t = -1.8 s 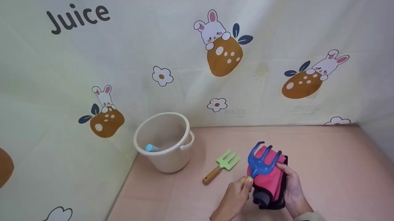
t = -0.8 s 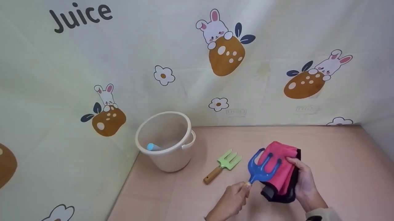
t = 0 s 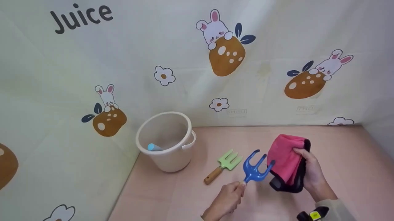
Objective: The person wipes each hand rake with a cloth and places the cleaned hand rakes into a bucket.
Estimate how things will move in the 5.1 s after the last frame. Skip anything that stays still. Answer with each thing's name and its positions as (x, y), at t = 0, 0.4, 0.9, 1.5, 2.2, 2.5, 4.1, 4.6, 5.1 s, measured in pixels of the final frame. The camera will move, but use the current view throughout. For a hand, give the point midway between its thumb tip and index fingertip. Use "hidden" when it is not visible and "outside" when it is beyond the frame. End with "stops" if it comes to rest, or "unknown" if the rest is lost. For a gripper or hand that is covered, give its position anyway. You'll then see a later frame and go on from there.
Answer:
blue hand rake with yellow handle: (251, 176) (253, 170) (261, 169) (262, 171) (262, 175) (261, 177) (250, 178) (258, 173) (259, 173)
pink cloth with black trim: (288, 161) (278, 168) (267, 176) (268, 178) (270, 172) (271, 171) hidden (268, 179) (267, 180)
left hand: (243, 192) (246, 186) (252, 185) (254, 187) (253, 192) (252, 193) (241, 195) (249, 190) (252, 189)
right hand: (289, 149) (279, 151) (269, 159) (270, 160) (273, 158) (274, 156) unknown

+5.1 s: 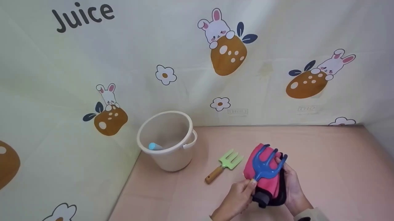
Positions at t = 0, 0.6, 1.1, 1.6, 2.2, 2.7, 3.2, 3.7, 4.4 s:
blue hand rake with yellow handle: (260, 173) (260, 175) (260, 179) (260, 182) (257, 186) (248, 172) (247, 171) (248, 173) (250, 174)
pink cloth with black trim: (268, 179) (268, 173) (274, 170) (280, 166) (279, 167) (281, 168) (259, 173) (256, 169) (260, 160)
left hand: (253, 189) (252, 192) (251, 195) (250, 198) (248, 201) (241, 189) (244, 185) (244, 188) (245, 190)
right hand: (272, 157) (273, 156) (279, 153) (283, 152) (276, 153) (276, 155) (256, 172) (249, 170) (258, 161)

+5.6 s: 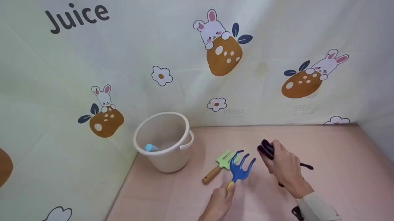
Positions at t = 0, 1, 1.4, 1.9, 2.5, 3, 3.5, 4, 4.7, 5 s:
blue hand rake with yellow handle: (238, 176) (242, 171) (243, 172) (246, 174) (247, 173) (246, 171) (250, 176) (251, 178) stops
pink cloth with black trim: (267, 151) (255, 169) (259, 167) (260, 162) (265, 161) (267, 165) (260, 173) (257, 169) (256, 160) (255, 159)
left hand: (232, 191) (239, 188) (240, 188) (242, 190) (242, 189) (241, 187) (245, 191) (244, 192) (245, 195) (245, 195)
right hand: (264, 153) (251, 168) (256, 166) (259, 163) (266, 160) (263, 161) (253, 174) (251, 167) (253, 160) (253, 159)

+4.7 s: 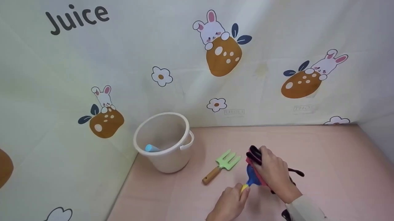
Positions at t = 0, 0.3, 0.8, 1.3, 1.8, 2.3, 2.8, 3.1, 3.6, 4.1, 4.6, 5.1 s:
blue hand rake with yellow handle: (252, 180) (252, 180) (254, 182) (249, 183) (239, 174) (230, 163) (211, 151) (198, 145) (177, 134) (168, 129) (163, 127) (168, 140)
pink cloth with black trim: (255, 160) (255, 159) (257, 159) (262, 160) (276, 169) (280, 180) (284, 186) (285, 188) stops
left hand: (245, 195) (245, 195) (247, 198) (242, 198) (234, 189) (225, 177) (204, 166) (190, 159) (169, 147) (160, 141) (155, 137) (157, 146)
right hand: (253, 160) (253, 159) (257, 161) (263, 161) (273, 161) (275, 162) (279, 167) (280, 169) (280, 169) (282, 170) stops

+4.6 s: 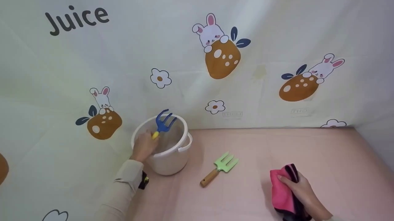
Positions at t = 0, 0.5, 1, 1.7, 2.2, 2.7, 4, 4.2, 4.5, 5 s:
blue hand rake with yellow handle: (161, 128) (166, 142) hidden hidden (154, 151) stops
pink cloth with black trim: (286, 191) (285, 191) (285, 192) (284, 191) (283, 193) (283, 192) (280, 189) (274, 185) (260, 181) (253, 180)
green hand fork with wooden handle: (219, 169) (219, 169) (219, 169) (219, 169) (219, 169) (218, 170) (224, 159) (229, 161) (239, 169) (241, 175)
left hand: (154, 139) (156, 148) (158, 153) (177, 136) (207, 163) (212, 176) (220, 166) (226, 167) (235, 174) (240, 185)
right hand: (280, 174) (280, 175) (280, 175) (279, 175) (278, 176) (278, 176) (274, 171) (268, 169) (253, 171) (249, 176)

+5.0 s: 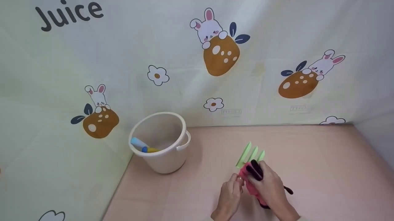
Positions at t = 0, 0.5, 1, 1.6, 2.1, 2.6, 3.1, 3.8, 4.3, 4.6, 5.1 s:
pink cloth with black trim: (252, 178) (257, 178) (262, 170) (269, 163) (249, 170) (247, 174) (251, 166) (267, 162) (271, 164) (256, 175) (249, 176)
green hand fork with wooden handle: (240, 174) (241, 177) (240, 180) (232, 176) (236, 175) (237, 175) (239, 179) (243, 184) (237, 180) stops
left hand: (239, 183) (239, 185) (237, 188) (232, 184) (236, 184) (237, 185) (238, 188) (241, 193) (237, 189) stops
right hand: (248, 174) (255, 173) (260, 165) (266, 156) (247, 171) (243, 174) (245, 167) (262, 157) (265, 157) (250, 171) (242, 177)

